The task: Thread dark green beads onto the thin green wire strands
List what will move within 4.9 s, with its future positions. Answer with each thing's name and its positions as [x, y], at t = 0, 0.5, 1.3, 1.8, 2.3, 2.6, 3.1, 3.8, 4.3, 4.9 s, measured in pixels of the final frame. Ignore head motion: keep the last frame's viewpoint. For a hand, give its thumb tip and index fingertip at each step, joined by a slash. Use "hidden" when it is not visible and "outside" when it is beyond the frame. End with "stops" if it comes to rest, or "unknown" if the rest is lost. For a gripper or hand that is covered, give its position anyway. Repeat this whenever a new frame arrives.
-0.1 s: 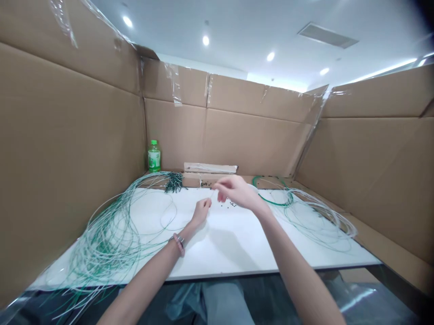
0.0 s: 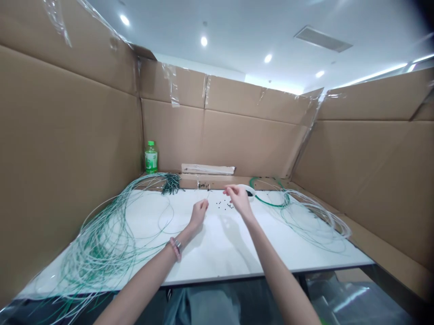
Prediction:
thin green wire strand: [166, 233] [183, 234] [211, 232] [209, 234] [209, 233] [210, 232] [217, 219] [237, 205] [234, 208] [234, 209]
left hand: [213, 203]/[211, 200] [218, 205]/[218, 214] [228, 204]/[225, 207] [228, 204]/[224, 207] [221, 204]/[218, 205] [217, 208]/[215, 207] [228, 182]/[225, 184] [237, 157]/[237, 160] [241, 158]/[238, 162] [239, 159]/[241, 159]
right hand: [223, 185]/[221, 187] [218, 195]/[215, 195] [225, 205]/[224, 209] [226, 205]/[224, 208] [228, 202]/[226, 205] [229, 201]/[227, 203] [235, 179]/[234, 183] [242, 166]/[242, 164] stops

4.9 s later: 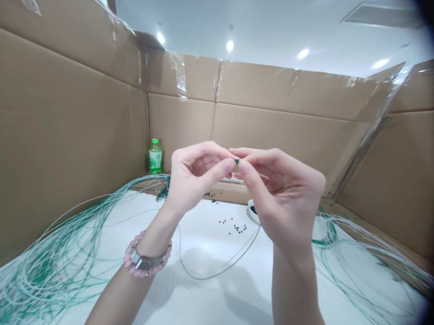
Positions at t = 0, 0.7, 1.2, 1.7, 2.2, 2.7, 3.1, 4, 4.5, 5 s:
thin green wire strand: [202, 279] [201, 275] [202, 269] [202, 273] [203, 275] [202, 281] [208, 273] [218, 263] [219, 259] [212, 259]
dark green bead: [237, 161] [237, 155] [239, 159] [241, 162] [243, 163] [243, 164] [248, 200] hidden hidden hidden
left hand: [237, 160]/[241, 160] [237, 157]/[240, 153] [239, 159]/[246, 155] [240, 161]/[248, 157] [244, 164]/[247, 162] [241, 165]/[247, 168] [229, 160]/[232, 164] unknown
right hand: [240, 167]/[236, 168] [242, 169]/[238, 165] [245, 168]/[240, 171] [246, 174]/[241, 176] [248, 173]/[242, 175] [249, 169]/[243, 176] [247, 203]/[246, 203] [243, 165]/[241, 168] [240, 164]/[240, 170] [241, 159]/[239, 165]

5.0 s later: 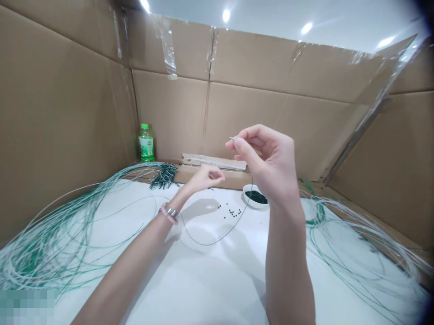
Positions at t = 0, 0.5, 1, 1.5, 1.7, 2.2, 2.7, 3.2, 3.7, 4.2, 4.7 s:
thin green wire strand: [205, 245] [194, 271] [195, 272] [194, 269] [191, 271] [193, 267] [196, 266] [197, 267] [207, 260] stops
dark green bead: hidden [248, 221] [244, 225] [243, 225] [241, 227] [246, 223] [247, 224] [248, 224] [261, 222] [263, 228] [261, 227]
dark green bead: hidden [219, 139] [221, 131] [216, 128] [215, 127] [220, 128] [225, 131] [227, 131] [234, 138] [237, 141] [238, 140]
left hand: [223, 180]/[222, 181] [223, 139]/[221, 140] [228, 135]/[224, 132] [227, 135]/[218, 129] [225, 136]/[217, 128] [228, 131]/[222, 131] [233, 130]/[228, 134] [234, 131]/[233, 138] [240, 138]/[237, 145] [237, 144]/[238, 143] [239, 145]/[239, 141]
right hand: [237, 141]/[234, 148] [232, 149]/[230, 153] [232, 147]/[232, 155] [231, 145]/[228, 153] [232, 144]/[230, 153] [240, 141]/[241, 145] [237, 143]/[240, 146] [240, 142]/[241, 145] [244, 152]/[243, 150] [248, 153]/[247, 154] [248, 151]/[247, 150]

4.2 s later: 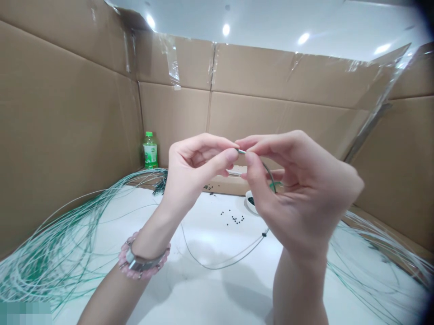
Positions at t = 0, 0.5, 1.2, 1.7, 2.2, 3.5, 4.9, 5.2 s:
thin green wire strand: [213, 268] [211, 269] [208, 272] [209, 271] [206, 271] [204, 278] [219, 264] [218, 263]
dark green bead: [264, 235] [263, 234] [256, 232] [256, 231] [256, 233] [249, 239] [257, 227] [255, 226]
dark green bead: [237, 150] [239, 149] [237, 149] [233, 148] [234, 149] hidden [260, 217] [259, 217]
left hand: [238, 152]/[239, 152] [240, 153]/[240, 149] [235, 148]/[238, 148] [230, 146]/[233, 151] [236, 146]/[234, 153] [237, 156]/[238, 160] [225, 216]/[223, 211] [227, 216]/[225, 212]
right hand: [249, 161]/[247, 162] [249, 159]/[247, 159] [242, 153]/[241, 159] [241, 152]/[239, 157] [239, 154]/[239, 155] [246, 179]/[246, 183] [243, 160]/[243, 170] [240, 162]/[242, 169]

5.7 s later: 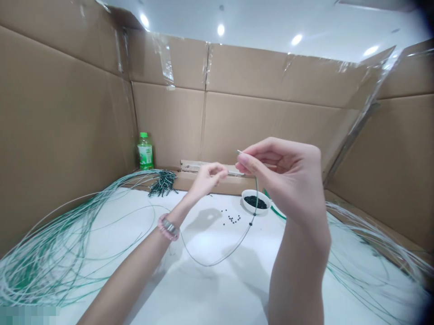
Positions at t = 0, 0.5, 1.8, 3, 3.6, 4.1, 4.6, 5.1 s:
thin green wire strand: [209, 265] [190, 285] [194, 274] [203, 277] [216, 265] [219, 256] stops
dark green bead: [250, 224] [237, 238] [237, 234] [242, 234] [249, 228] [249, 221] [249, 223] [251, 224]
dark green bead: [254, 214] [242, 227] [238, 231] [243, 231] [250, 227] [250, 218] [249, 221] [252, 221]
dark green bead: hidden [216, 146] [222, 147] [229, 152] hidden hidden hidden hidden
left hand: [227, 173]/[227, 177] [220, 140]/[219, 151] [222, 144]/[224, 144] [227, 149]/[229, 152] [236, 158]/[233, 163] [234, 157]/[231, 161] [235, 157]/[228, 164] [225, 209]/[222, 205]
right hand: [242, 157]/[241, 163] [227, 162]/[224, 162] [240, 153]/[231, 150] [232, 155]/[225, 163] [239, 162]/[233, 169] [238, 161]/[232, 169] [237, 163]/[230, 171] [242, 156]/[240, 164]

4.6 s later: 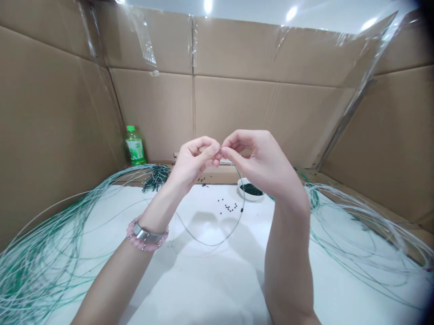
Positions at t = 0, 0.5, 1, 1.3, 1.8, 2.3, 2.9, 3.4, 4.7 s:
thin green wire strand: [212, 246] [212, 244] [217, 245] [213, 247] [193, 260] [193, 261] [192, 263] [195, 260] [189, 269]
dark green bead: [241, 211] [243, 213] [246, 214] [247, 215] [228, 223] [230, 225] [231, 229] [233, 228] [222, 244]
dark green bead: [242, 209] [244, 210] [247, 212] [247, 212] [230, 221] [232, 223] [232, 227] [234, 225] [231, 230]
dark green bead: hidden hidden hidden hidden [204, 132] [208, 134] [210, 138] [213, 138] [215, 139]
left hand: [225, 144]/[219, 153] [221, 199]/[219, 195] [223, 201]/[220, 197] [218, 163]/[218, 164] [208, 129]/[211, 132] [211, 134]/[215, 129] [216, 141]/[211, 132] [217, 145]/[214, 134] [216, 141]/[217, 138]
right hand: [227, 150]/[221, 159] [231, 142]/[230, 151] [231, 144]/[232, 155] [238, 138]/[235, 146] [218, 140]/[214, 143] [222, 143]/[218, 144] [224, 146]/[218, 149] [224, 145]/[218, 148] [223, 137]/[216, 142]

